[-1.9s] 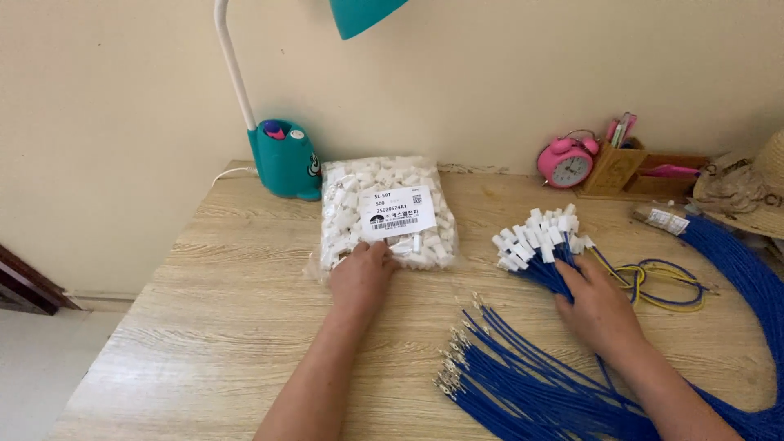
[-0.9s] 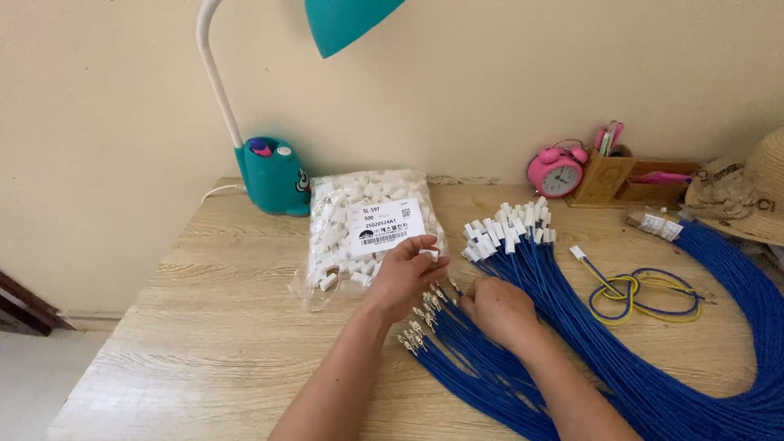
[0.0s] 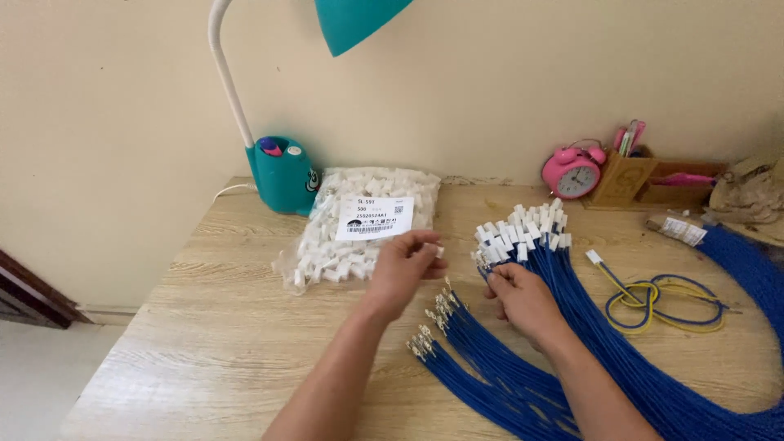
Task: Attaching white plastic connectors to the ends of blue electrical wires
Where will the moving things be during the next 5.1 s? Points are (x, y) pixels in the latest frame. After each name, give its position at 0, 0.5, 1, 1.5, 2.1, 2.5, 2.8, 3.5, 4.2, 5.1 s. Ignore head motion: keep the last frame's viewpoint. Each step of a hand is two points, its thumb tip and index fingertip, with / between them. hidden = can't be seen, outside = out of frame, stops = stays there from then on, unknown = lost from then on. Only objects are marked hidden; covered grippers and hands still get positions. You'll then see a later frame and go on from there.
small bunch of blue wires: (489, 281) (483, 282) (506, 266) (508, 267) (509, 267) (509, 267) (509, 271) (505, 271) stops
white plastic connector: (437, 251) (448, 253) (458, 255) (455, 258) (460, 264) (459, 264) (462, 270) (468, 270) (469, 270) (473, 274)
left hand: (431, 249)/(437, 239) (462, 257)/(462, 257) (450, 254)/(456, 245) (450, 262)/(454, 247) (451, 261)/(457, 252) (452, 261)/(458, 255) (453, 264)/(461, 259) (461, 263)/(460, 261) (462, 263)/(463, 255) (469, 267)/(467, 259)
right hand: (495, 276)/(489, 280) (485, 277)/(482, 277) (500, 266)/(498, 268) (502, 263)/(499, 272) (495, 268)/(493, 271) (492, 270)/(491, 273) stops

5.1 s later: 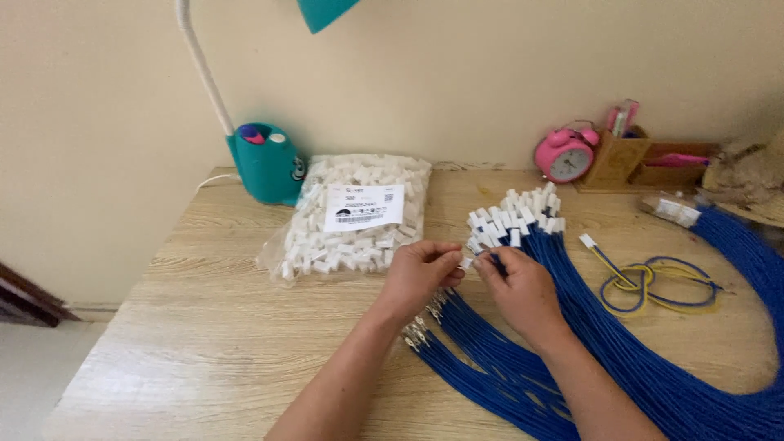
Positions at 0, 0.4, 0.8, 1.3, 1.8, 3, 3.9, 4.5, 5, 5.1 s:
small bunch of blue wires: (496, 262) (533, 244) (515, 251) (507, 254) (504, 257) (502, 258) (502, 258) (500, 253) (482, 266) (482, 267)
handful of white connectors: hidden hidden hidden hidden hidden hidden (293, 236) (422, 263) (447, 289) (447, 288)
left hand: (462, 255)/(459, 247) (375, 250)/(369, 248) (317, 263)/(323, 260) (288, 280)/(290, 276) (301, 256)/(325, 261) (329, 271)/(321, 253) (279, 217)/(291, 214) (413, 222)/(433, 235) (466, 248)/(466, 249) (465, 250)/(463, 250)
right hand: (480, 260)/(483, 263) (525, 246)/(523, 239) (505, 252)/(501, 241) (497, 257)/(494, 249) (496, 259)/(489, 252) (494, 259)/(486, 253) (494, 258)/(486, 252) (493, 257)/(492, 256) (476, 267)/(473, 271) (475, 269)/(470, 270)

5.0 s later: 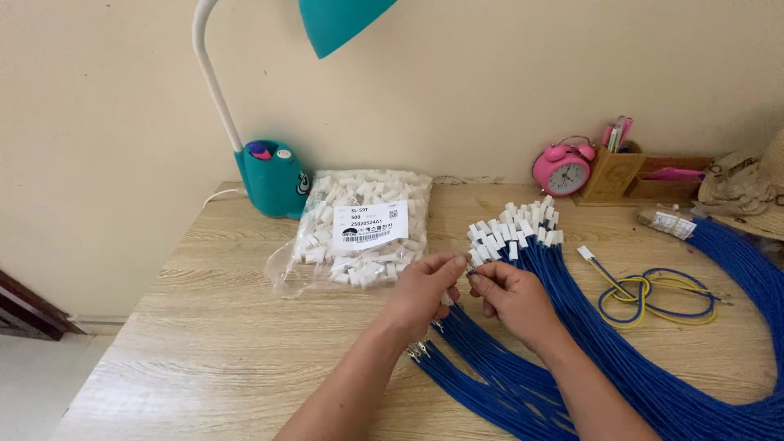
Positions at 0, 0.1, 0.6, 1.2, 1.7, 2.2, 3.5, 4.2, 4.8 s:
small bunch of blue wires: (480, 276) (480, 276) (494, 272) (506, 262) (505, 263) (498, 270) (502, 272) stops
left hand: (464, 258)/(465, 259) (463, 260)/(462, 260) (454, 253)/(461, 263) (449, 258)/(453, 251) (442, 253)/(454, 251) (446, 249)/(452, 258) (449, 255)/(451, 257) (460, 262)/(459, 260) (459, 262)/(459, 260)
right hand: (474, 276)/(472, 280) (473, 278)/(469, 280) (481, 278)/(480, 272) (497, 263)/(491, 264) (495, 261)/(490, 263) (489, 270)/(482, 274) (483, 276)/(485, 276) stops

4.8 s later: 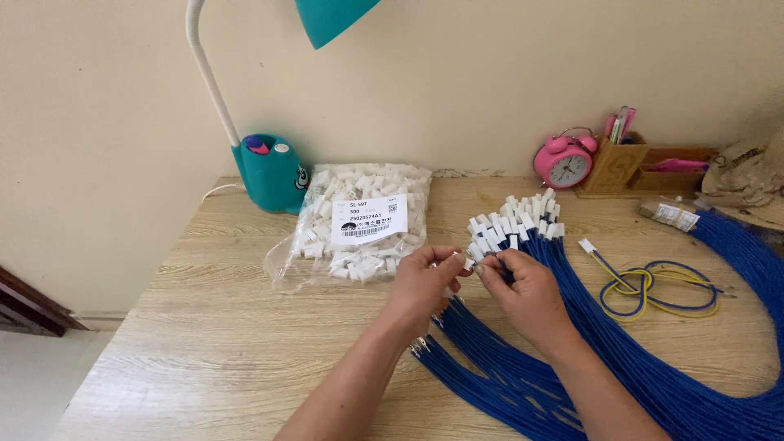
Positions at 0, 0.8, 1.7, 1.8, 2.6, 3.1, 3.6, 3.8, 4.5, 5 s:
small bunch of blue wires: (502, 269) (501, 268) (499, 272) (498, 276) (493, 272) (497, 262) (489, 266) stops
left hand: (460, 256)/(460, 254) (463, 260)/(460, 254) (453, 269)/(451, 246) (461, 269)/(458, 247) (469, 250)/(465, 261) (453, 252)/(455, 244) (450, 249)/(445, 246) (448, 248)/(446, 246) (449, 249)/(447, 246) (459, 253)/(452, 249)
right hand: (482, 269)/(483, 272) (482, 268)/(483, 269) (468, 269)/(475, 263) (462, 276)/(472, 266) (478, 261)/(470, 262) (494, 263)/(492, 261) (494, 262)/(487, 267) (489, 263)/(483, 272) (490, 265)/(484, 271) (490, 265)/(486, 262)

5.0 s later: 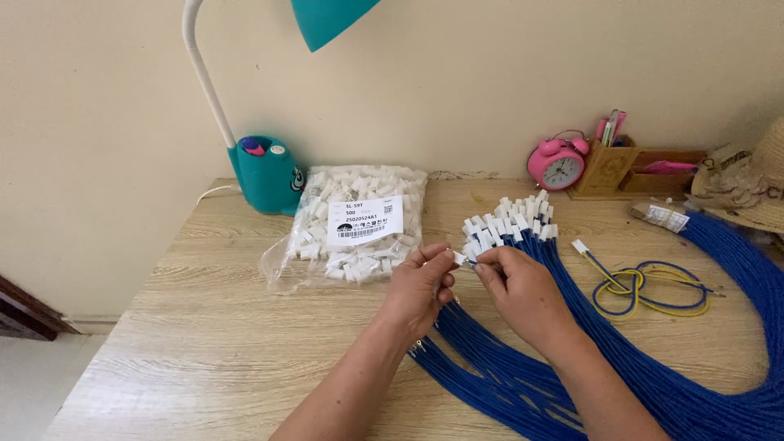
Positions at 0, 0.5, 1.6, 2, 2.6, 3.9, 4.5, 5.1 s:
small bunch of blue wires: (484, 266) (485, 267) (505, 260) hidden hidden hidden hidden hidden
handful of white connectors: hidden hidden (417, 263) (407, 259) (417, 275) (430, 277) (435, 285) (437, 286)
small bunch of blue wires: hidden hidden hidden (455, 313) (502, 319) (524, 307) (527, 313) (528, 316)
left hand: (453, 252)/(447, 249) (455, 256)/(451, 250) (416, 232)/(423, 239) (403, 232)/(410, 223) (427, 235)/(430, 235) (433, 260)/(435, 249) (443, 248)/(451, 241) (444, 250)/(446, 238)
right hand: (483, 265)/(479, 262) (483, 264)/(480, 263) (502, 269)/(507, 244) (460, 321)/(466, 316) (474, 285)/(472, 287) (485, 261)/(488, 275) (485, 263)/(487, 274) (477, 268)/(481, 274)

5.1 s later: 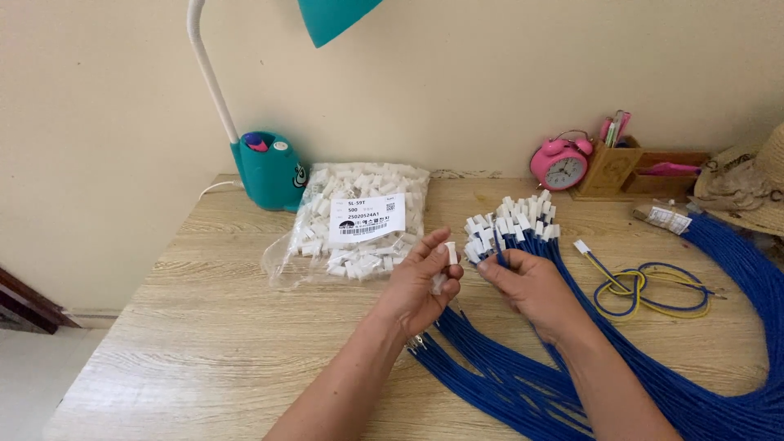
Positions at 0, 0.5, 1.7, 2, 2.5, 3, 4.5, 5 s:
left hand: (446, 247)/(448, 235) (445, 244)/(450, 236) (450, 250)/(457, 233) (448, 248)/(450, 245) (449, 246)/(451, 240) (455, 251)/(452, 241) (448, 254)/(446, 249) (469, 253)/(468, 253)
right hand: (479, 265)/(482, 272) (489, 255)/(490, 269) (490, 255)/(493, 263) (494, 258)/(496, 263) (494, 259)/(495, 264) (496, 261)/(499, 265) (501, 250)/(500, 257) (473, 281)/(472, 277)

